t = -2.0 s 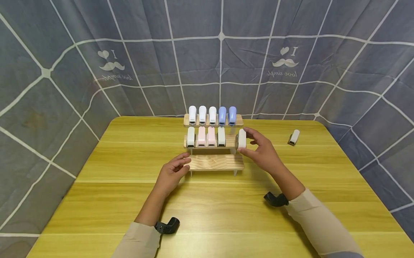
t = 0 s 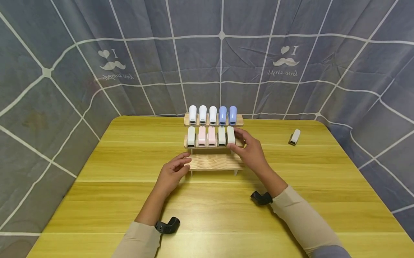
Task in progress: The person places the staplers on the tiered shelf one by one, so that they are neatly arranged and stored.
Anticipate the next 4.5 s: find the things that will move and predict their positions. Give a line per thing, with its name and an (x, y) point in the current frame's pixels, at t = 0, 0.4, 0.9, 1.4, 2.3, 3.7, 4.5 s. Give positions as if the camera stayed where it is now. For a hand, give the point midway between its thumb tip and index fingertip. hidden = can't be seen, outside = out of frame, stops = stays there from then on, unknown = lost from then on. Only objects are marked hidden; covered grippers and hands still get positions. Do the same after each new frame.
right hand: (228, 137) (228, 137) (228, 137) (252, 136) (295, 132) (294, 134) (293, 136)

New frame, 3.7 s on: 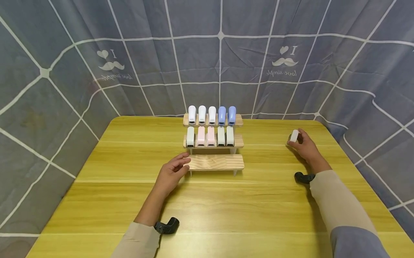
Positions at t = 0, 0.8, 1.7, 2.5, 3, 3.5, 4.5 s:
pale green-white mini stapler: (293, 137) (292, 139) (285, 134) (262, 134) (247, 136) (241, 136) hidden
right hand: (293, 134) (292, 136) (284, 132) (260, 133) (245, 135) (237, 136) unknown

